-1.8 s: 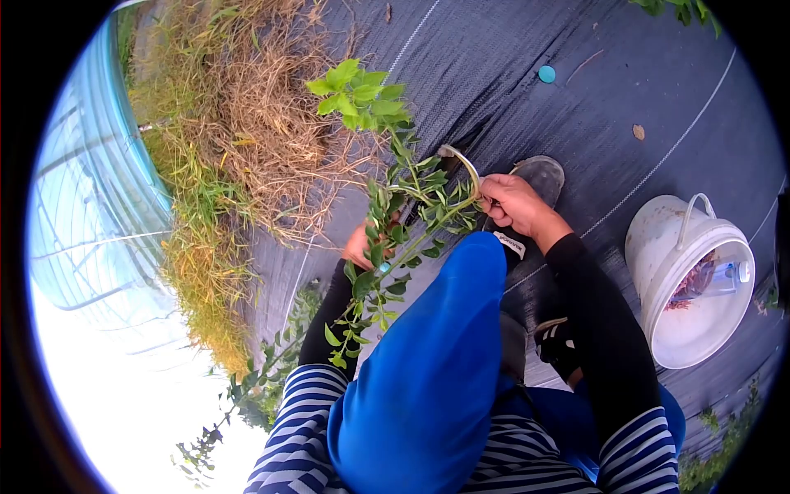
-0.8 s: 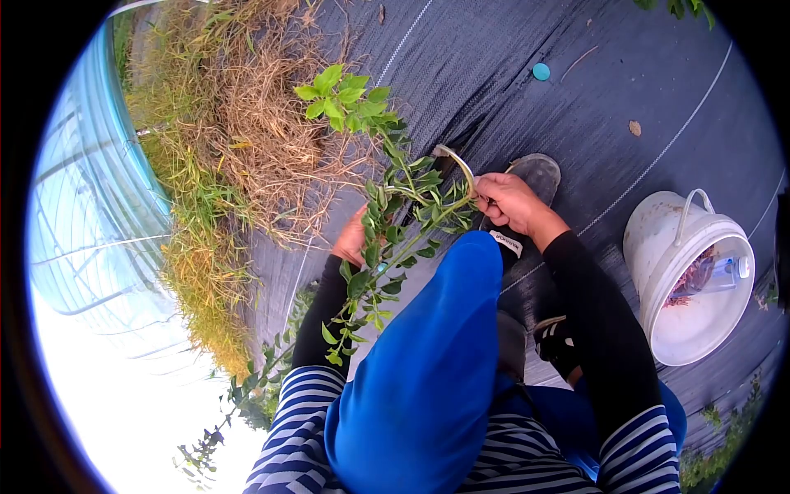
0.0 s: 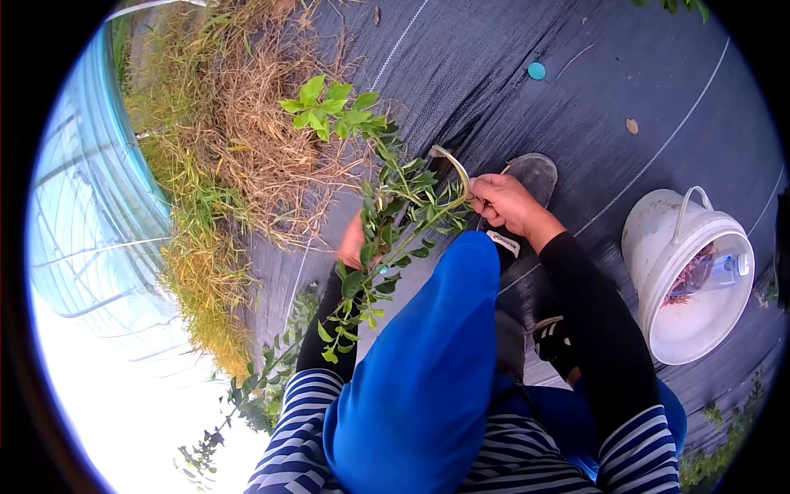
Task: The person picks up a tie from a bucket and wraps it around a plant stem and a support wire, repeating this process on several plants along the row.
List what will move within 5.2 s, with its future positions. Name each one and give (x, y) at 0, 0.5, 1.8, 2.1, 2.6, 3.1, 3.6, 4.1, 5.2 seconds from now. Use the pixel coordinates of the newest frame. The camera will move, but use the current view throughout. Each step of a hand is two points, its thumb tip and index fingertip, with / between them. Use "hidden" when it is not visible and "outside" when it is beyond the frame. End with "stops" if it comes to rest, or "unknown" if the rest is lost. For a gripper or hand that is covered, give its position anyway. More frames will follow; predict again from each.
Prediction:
left hand: (365, 203)/(387, 212) (367, 226)/(380, 217) (370, 232)/(381, 231) (361, 225)/(376, 215) (343, 245)/(346, 246) (239, 450)/(249, 454) outside outside outside
right hand: (471, 183)/(468, 196) (472, 184)/(470, 193) (531, 210)/(525, 221) (578, 287)/(566, 292) (597, 362)/(584, 346) (562, 470)/(536, 472) (568, 489)/outside (585, 462)/(577, 467) (703, 329)/(699, 309)

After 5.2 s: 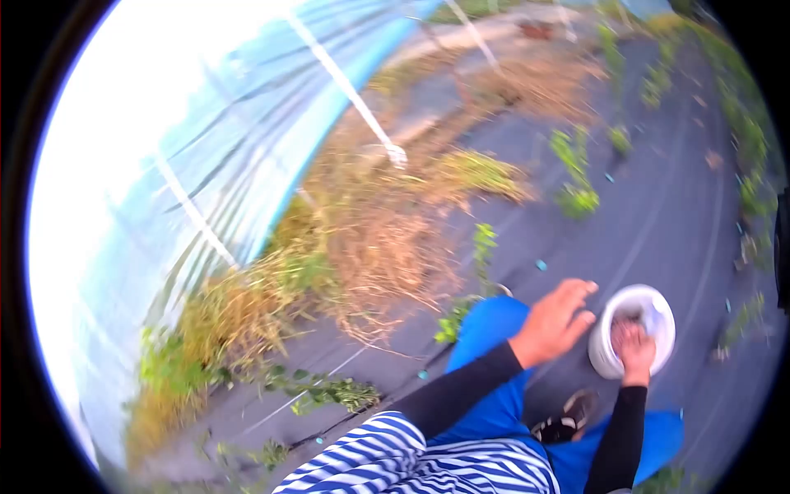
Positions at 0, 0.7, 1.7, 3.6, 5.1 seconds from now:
left hand: (588, 317)/(589, 287) (534, 444)/(536, 439) (595, 396)/(613, 381) (600, 394)/(617, 367) (461, 308)/(458, 306)
right hand: (643, 330)/(632, 321) (562, 448)/(566, 437) (427, 449)/(416, 432) unknown

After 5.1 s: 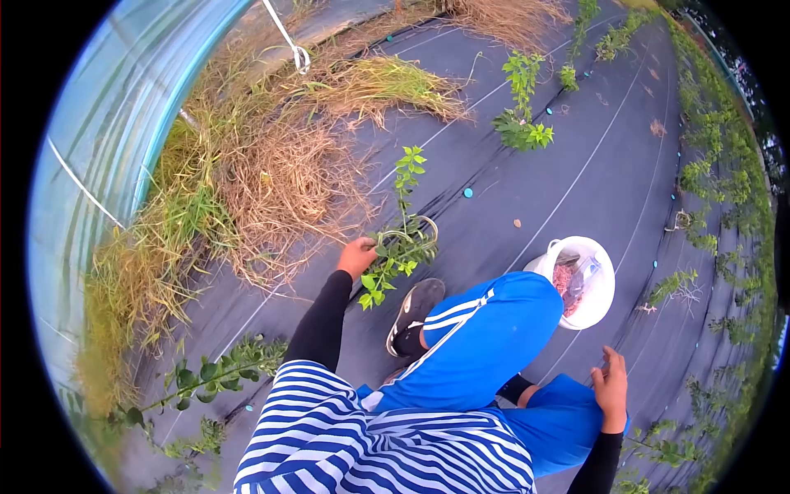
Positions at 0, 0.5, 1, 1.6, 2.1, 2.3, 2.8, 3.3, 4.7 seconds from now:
left hand: (380, 247)/(374, 243) (373, 241)/(374, 245) (368, 259)/(375, 255) (372, 258)/(366, 251) (371, 254)/(376, 253) (366, 248)/(364, 242) (368, 233)/(366, 227) (367, 221)/(368, 225) (374, 237)/(377, 236)
right hand: (596, 373)/(607, 349) (586, 370)/(597, 346) (574, 368)/(584, 344) (569, 370)/(580, 346) (566, 370)/(577, 345) (565, 370)/(576, 347) (562, 369)/(573, 346) (557, 366)/(568, 343) (553, 359)/(562, 337)

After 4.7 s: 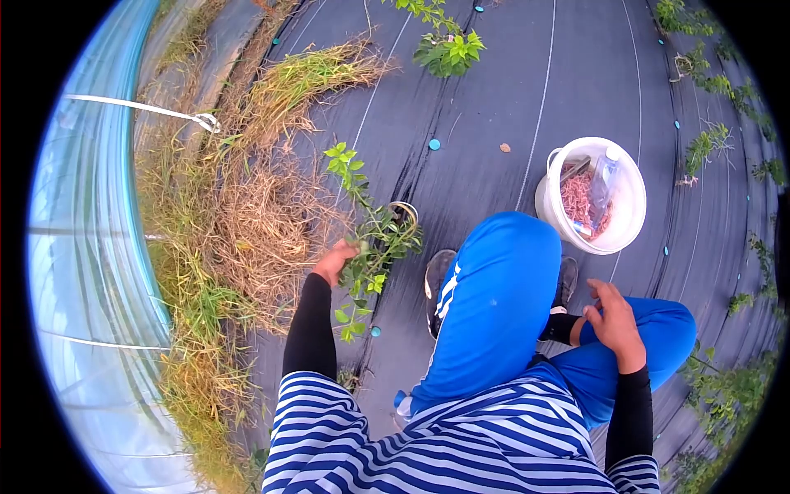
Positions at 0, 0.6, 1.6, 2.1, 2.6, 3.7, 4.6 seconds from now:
left hand: (356, 249)/(360, 244) (359, 258)/(357, 254) (366, 225)/(371, 230) (368, 224)/(373, 227) (376, 244)/(377, 244) (316, 139)/(309, 139) (310, 39)/(308, 42)
right hand: (590, 313)/(593, 283) (587, 314)/(590, 286) (427, 197)/(428, 199) (414, 203)/(413, 205) (432, 231)/(432, 236) (506, 244)/(504, 239) (630, 288)/(626, 261)

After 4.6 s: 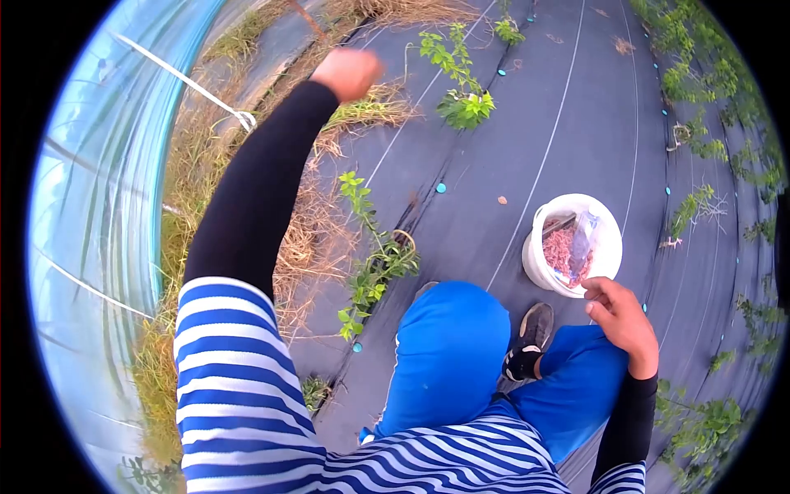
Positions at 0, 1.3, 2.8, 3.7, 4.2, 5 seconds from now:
bent white support wire: hidden (667, 209) (413, 165) (357, 245) (350, 236) (329, 253)
left hand: (363, 76)/(362, 78) (538, 303)/(553, 291) (420, 169)/(447, 156) (260, 198)/(277, 174) (262, 207)/(281, 170) (238, 208)/(250, 184)
right hand: (590, 309)/(587, 286) (638, 211)/(639, 222) (498, 310)/(487, 312) (512, 334)/(503, 315) (513, 341)/(502, 331) (496, 353)/(485, 345)

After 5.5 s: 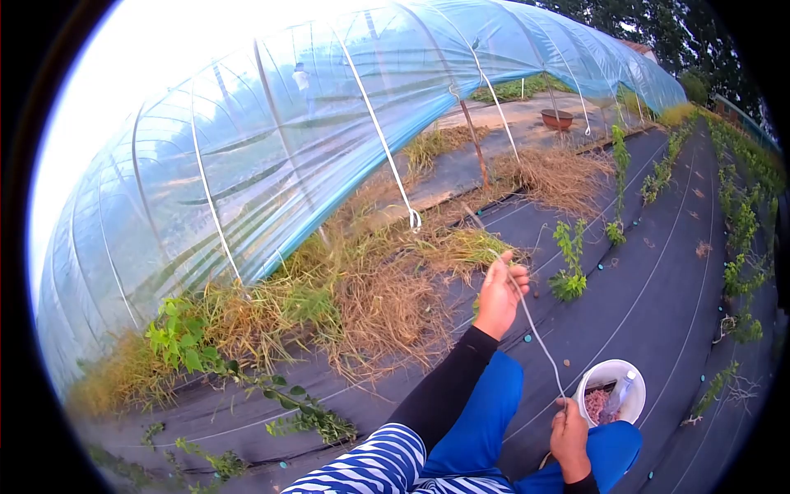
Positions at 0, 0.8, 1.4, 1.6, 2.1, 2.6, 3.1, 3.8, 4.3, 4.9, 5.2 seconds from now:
white plastic bucket: (610, 395) (610, 395) (610, 395) (610, 395) (610, 395) (610, 395) (610, 395) (645, 351) (670, 293) stops
bent white support wire: (522, 300) (555, 322) (745, 346) hidden hidden hidden hidden hidden hidden hidden hidden
left hand: (499, 263)/(511, 257) (550, 310)/(554, 306) (595, 350)/(599, 332) (593, 363)/(600, 338) (591, 379)/(600, 355) (578, 373)/(587, 343) (565, 385)/(579, 354) (607, 404)/(627, 387) (598, 353)/(605, 344) (622, 250)/(617, 244) (600, 286)/(596, 289)
right hand: (562, 415)/(560, 403) (565, 397)/(566, 386) (713, 397)/(703, 395) (743, 399)/(745, 410) (617, 493)/(613, 487) (696, 410)/(693, 412) (590, 423)/(591, 432) (646, 361)/(642, 361) (672, 301)/(668, 304) (666, 313)/(660, 317) (665, 318)/(658, 320)

